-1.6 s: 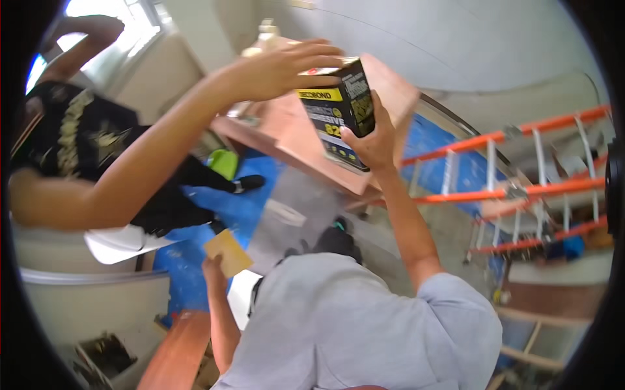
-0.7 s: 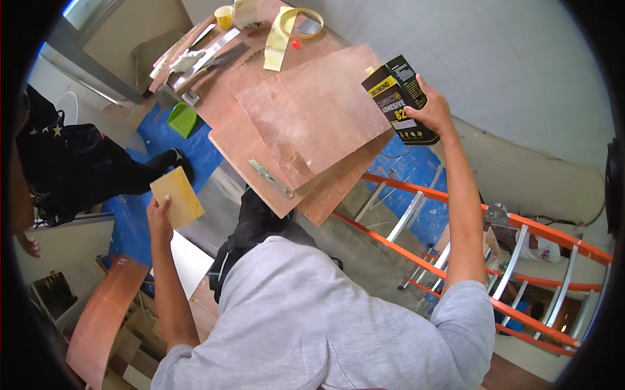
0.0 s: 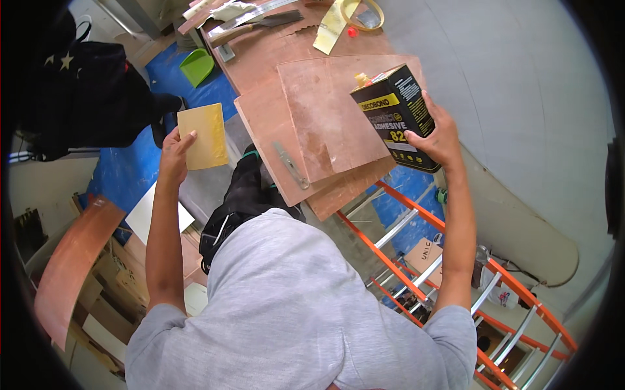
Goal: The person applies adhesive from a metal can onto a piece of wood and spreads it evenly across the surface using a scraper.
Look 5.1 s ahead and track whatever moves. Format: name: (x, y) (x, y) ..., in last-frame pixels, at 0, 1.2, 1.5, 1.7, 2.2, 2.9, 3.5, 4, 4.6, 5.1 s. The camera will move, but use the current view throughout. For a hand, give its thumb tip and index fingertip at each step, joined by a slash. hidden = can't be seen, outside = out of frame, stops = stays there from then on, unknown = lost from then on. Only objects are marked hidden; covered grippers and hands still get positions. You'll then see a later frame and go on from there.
black and yellow adhesive can: (397, 119) (446, 127) (430, 153) (404, 172) (373, 182) (498, 175) (533, 155) (444, 177) (436, 180) (381, 120)
flat yellowish scraper: (203, 136) (197, 133) (211, 130) (217, 145) (194, 183) (195, 135) (288, 77) (410, 83) (381, 94) (245, 134)
left hand: (194, 132)/(198, 124) (185, 130)/(189, 120) (202, 126)/(205, 116) (208, 141)/(212, 129) (184, 184)/(183, 170) (184, 132)/(191, 119) (281, 75)/(290, 53) (417, 76)/(433, 62) (396, 80)/(396, 72) (227, 127)/(249, 95)
right hand: (410, 133)/(425, 91) (450, 132)/(462, 108) (433, 164)/(448, 134) (409, 185)/(426, 149) (384, 190)/(400, 147) (495, 205)/(526, 211) (531, 202)/(559, 195) (450, 211)/(483, 188) (434, 214)/(467, 197) (389, 152)/(426, 128)

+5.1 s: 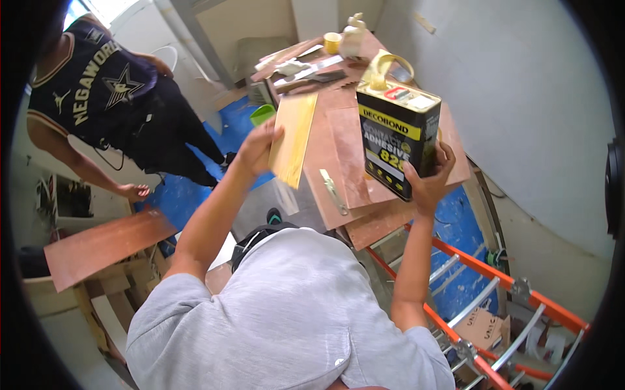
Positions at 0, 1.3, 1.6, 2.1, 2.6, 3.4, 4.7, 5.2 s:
black and yellow adhesive can: (396, 136) (304, 83) stops
flat yellowish scraper: (292, 138) (232, 176) (255, 192) (264, 222) (292, 211) (220, 175) (379, 176) (388, 216)
thin rectangular wood sheet: (359, 156) (359, 156) (359, 156) (405, 156) (405, 178) (397, 174) (408, 178) (404, 184)
left hand: (279, 128)/(298, 114) (223, 173)/(233, 164) (244, 190)/(251, 180) (257, 221)/(258, 211) (286, 208)/(289, 199) (206, 168)/(218, 158) (370, 173)/(374, 170) (378, 210)/(389, 206)
right hand: (405, 162)/(437, 141) (290, 110)/(324, 100) (384, 149)/(388, 145) (454, 175)/(452, 181) (445, 228)/(443, 228) (420, 247)/(418, 247) (383, 254)/(384, 251) (387, 256)/(385, 250)

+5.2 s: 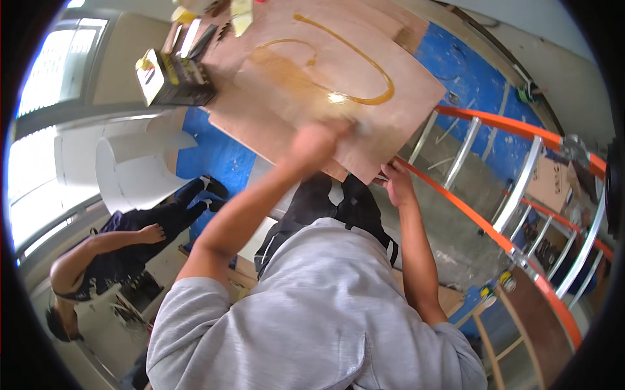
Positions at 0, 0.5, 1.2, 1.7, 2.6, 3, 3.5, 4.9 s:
flat yellowish scraper: (347, 125) (364, 110) (335, 124) (372, 79) (256, 58) (252, 52) (243, 71) (388, 121)
thin rectangular wood sheet: (332, 80) (329, 86) (337, 76) (337, 67) (342, 67) (341, 71) (337, 69) (332, 68)
left hand: (329, 126)/(340, 112) (354, 113)/(361, 96) (322, 127)/(343, 131) (351, 75)/(364, 91) (241, 68)/(261, 60) (239, 60)/(257, 45) (243, 90)/(247, 77) (383, 136)/(397, 125)
right hand: (384, 163)/(378, 157) (395, 165)/(375, 156) (409, 160)/(382, 147) (431, 134)/(408, 129) (433, 141)/(415, 136) (431, 137)/(413, 133) (429, 136)/(410, 132) (434, 131)/(404, 124)

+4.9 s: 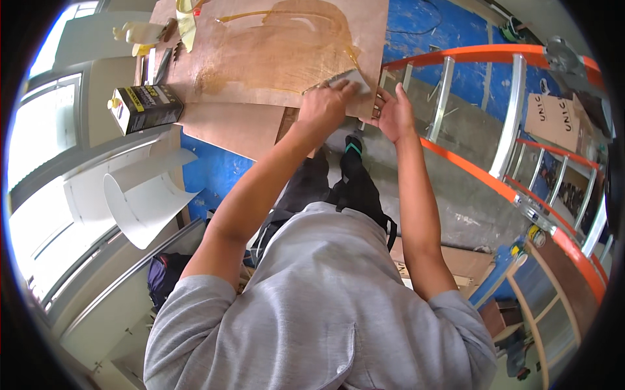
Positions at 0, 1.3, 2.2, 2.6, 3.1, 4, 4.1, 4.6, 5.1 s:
flat yellowish scraper: (342, 85) (246, 85) (210, 83) (205, 81) (246, 52) (334, 11) (355, 10) (344, 85) (342, 85)
thin rectangular wood sheet: (285, 51) (298, 62) (292, 55) (283, 56) (286, 51) (281, 49) (289, 43) (295, 42) (301, 36)
left hand: (340, 101)/(353, 86) (222, 91)/(243, 99) (203, 97)/(214, 82) (217, 93)/(214, 87) (193, 70)/(189, 66) (354, 5)/(351, 4) (372, 12)/(370, 11) (334, 86)/(357, 81) (322, 83)/(341, 93)
right hand: (400, 83)/(368, 86) (417, 111)/(390, 99) (404, 87)/(385, 85) (397, 82)/(377, 86) (398, 81)/(375, 87) (397, 82)/(365, 88) (396, 83)/(362, 88) (404, 89)/(367, 84) (404, 103)/(370, 96)

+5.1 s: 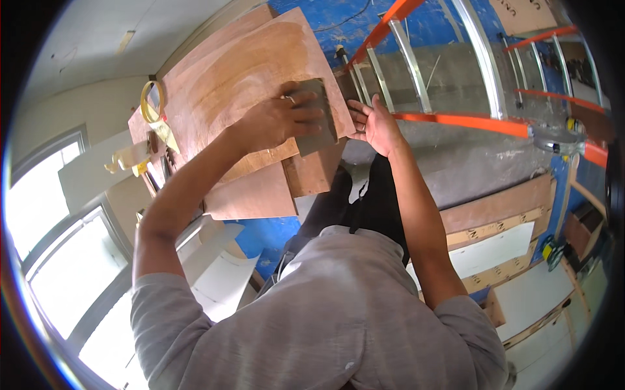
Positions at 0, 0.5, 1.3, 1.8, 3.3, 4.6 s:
flat yellowish scraper: (311, 117) (223, 95) (195, 109) (170, 149) hidden hidden
thin rectangular wood sheet: (254, 93) (257, 100) (261, 108) (261, 108) (256, 111) (251, 114)
left hand: (292, 126)/(314, 125) (207, 105)/(226, 100) (190, 121)/(199, 116) (180, 153)/(189, 140) (169, 137)/(172, 118) (229, 187)/(227, 174)
right hand: (378, 94)/(347, 104) (384, 98)/(351, 103) (393, 88)/(365, 93) (392, 84)/(368, 91) (385, 75)/(364, 88) (363, 69)/(348, 91)

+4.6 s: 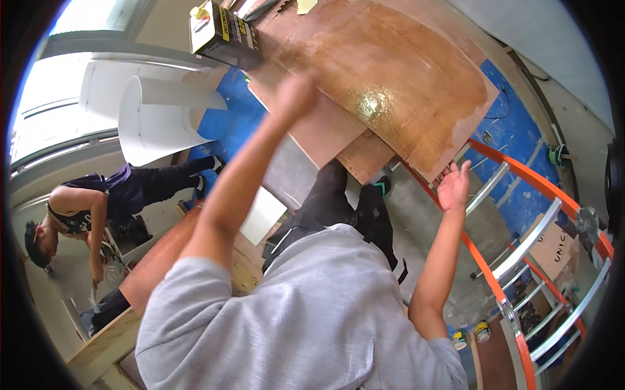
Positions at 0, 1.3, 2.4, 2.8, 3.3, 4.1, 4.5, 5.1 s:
flat yellowish scraper: hidden (310, 107) (394, 181) (421, 189) (413, 151) (402, 203) (425, 187) (439, 164)
thin rectangular wood sheet: (381, 73) (391, 80) (386, 89) (389, 91) (398, 86) (402, 88) (389, 88) (392, 84)
left hand: (307, 88)/(317, 78) (313, 109)/(307, 100) (375, 177)/(387, 164) (397, 191)/(406, 181) (416, 162)/(421, 140) (384, 197)/(402, 193) (405, 194)/(412, 184) (426, 173)/(436, 160)
right hand: (470, 161)/(443, 153) (468, 149)/(440, 145) (468, 162)/(426, 151) (467, 168)/(428, 148) (471, 174)/(431, 148) (465, 178)/(431, 149) (458, 175)/(422, 152) (448, 181)/(418, 155)

